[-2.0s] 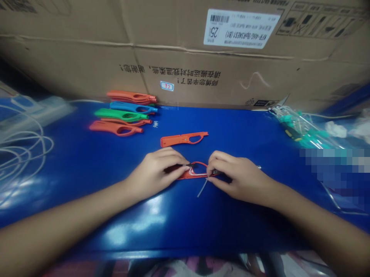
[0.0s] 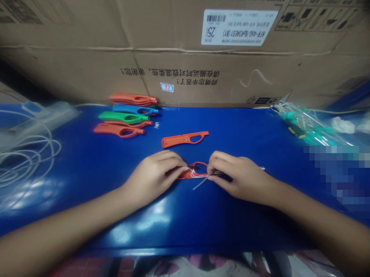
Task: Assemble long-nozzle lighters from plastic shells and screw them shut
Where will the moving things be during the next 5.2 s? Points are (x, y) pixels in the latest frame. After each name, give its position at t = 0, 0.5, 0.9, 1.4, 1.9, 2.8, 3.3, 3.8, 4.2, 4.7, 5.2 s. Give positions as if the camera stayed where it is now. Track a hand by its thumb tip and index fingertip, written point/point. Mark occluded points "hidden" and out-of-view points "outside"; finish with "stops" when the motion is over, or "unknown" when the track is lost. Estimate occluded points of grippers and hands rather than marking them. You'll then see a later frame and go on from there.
left hand: (187, 169)/(189, 170) (188, 174)/(188, 172) (186, 188)/(190, 172) (193, 184)/(196, 173) (195, 185)/(198, 174) (190, 185)/(198, 176) (190, 183)/(204, 175) (186, 181)/(200, 181) (187, 182)/(202, 179) stops
right hand: (211, 176)/(211, 177) (212, 176)/(211, 177) (213, 175)/(211, 174) (207, 176)/(201, 175) (209, 175)/(206, 178) (213, 181)/(211, 181) (214, 181)/(214, 181) (214, 178)/(212, 180) (213, 176)/(211, 179) (212, 174)/(210, 177) (214, 178)/(209, 180)

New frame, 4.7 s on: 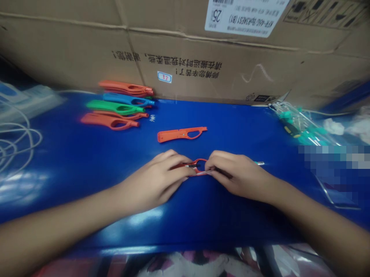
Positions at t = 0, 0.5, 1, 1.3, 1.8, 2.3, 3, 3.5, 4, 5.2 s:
right hand: (209, 171)/(207, 174) (211, 175)/(205, 177) (212, 174)/(205, 175) (213, 176)/(206, 175) (213, 175)/(206, 174) (213, 175)/(207, 175) (214, 177)/(206, 178) (214, 177)/(207, 176) (212, 177)/(205, 172) (210, 178)/(201, 171)

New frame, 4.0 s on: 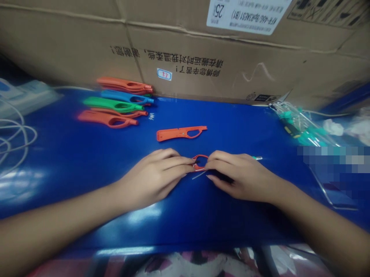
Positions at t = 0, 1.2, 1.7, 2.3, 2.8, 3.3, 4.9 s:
right hand: (211, 177)/(204, 172) (210, 178)/(200, 170) (209, 178)/(199, 170) (208, 179)/(199, 169) (208, 179)/(198, 169) (208, 179)/(198, 169) (275, 124)/(278, 116)

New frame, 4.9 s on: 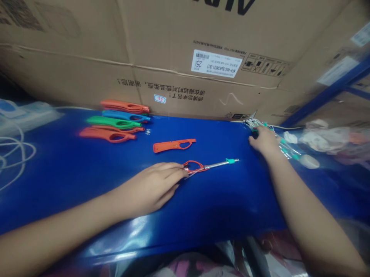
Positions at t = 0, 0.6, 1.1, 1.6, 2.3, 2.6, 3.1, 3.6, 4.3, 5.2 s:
small green plastic trigger: hidden hidden hidden hidden (234, 137) (212, 145) (214, 145) (208, 146) (209, 144) (203, 144)
left hand: (176, 186)/(190, 177) (176, 186)/(189, 179) (176, 185)/(187, 180) (175, 180)/(188, 176) (176, 177)/(186, 175) (175, 177)/(185, 174) (175, 176)/(185, 173) (177, 178)/(185, 173) (178, 176)/(184, 168) (180, 179)/(186, 173)
right hand: (249, 136)/(251, 130) (254, 131)/(250, 130) (236, 137)/(232, 135) (239, 140)/(236, 138) (237, 138)/(232, 136) (216, 148)/(211, 147) (217, 145)/(214, 143) (212, 149)/(211, 147) (210, 150)/(212, 151) (208, 148)/(209, 149)

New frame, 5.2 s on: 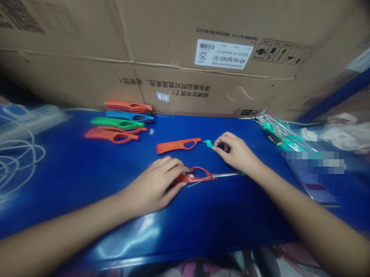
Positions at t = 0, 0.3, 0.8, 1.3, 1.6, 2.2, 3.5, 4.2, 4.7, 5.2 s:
small green plastic trigger: (209, 144) (206, 146) (197, 173) (196, 177) (195, 176) (194, 176) (195, 177) (195, 174) stops
right hand: (214, 148)/(216, 149) (212, 150)/(213, 151) (205, 174)/(206, 178) (207, 179)/(208, 182) (204, 180)/(206, 184) (206, 179)/(205, 183) (206, 182)/(200, 180) (222, 147)/(221, 147) (271, 135)/(278, 130) (275, 134)/(280, 129)

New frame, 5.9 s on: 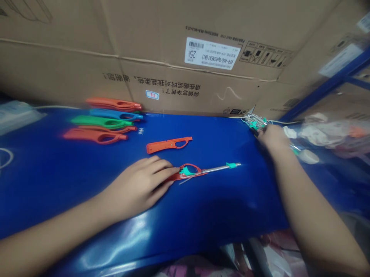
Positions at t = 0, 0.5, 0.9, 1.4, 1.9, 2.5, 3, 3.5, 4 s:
clear lighter fuel tank: hidden (199, 155) (175, 171) (172, 168) (172, 176) stops
left hand: (171, 180)/(180, 175) (177, 181)/(182, 158) (176, 177)/(183, 168) (171, 173)/(181, 164) (175, 179)/(180, 178) (174, 177)/(180, 175) stops
right hand: (258, 132)/(259, 133) (199, 155)/(200, 152) (191, 177)/(187, 169) (192, 174)/(191, 175) stops

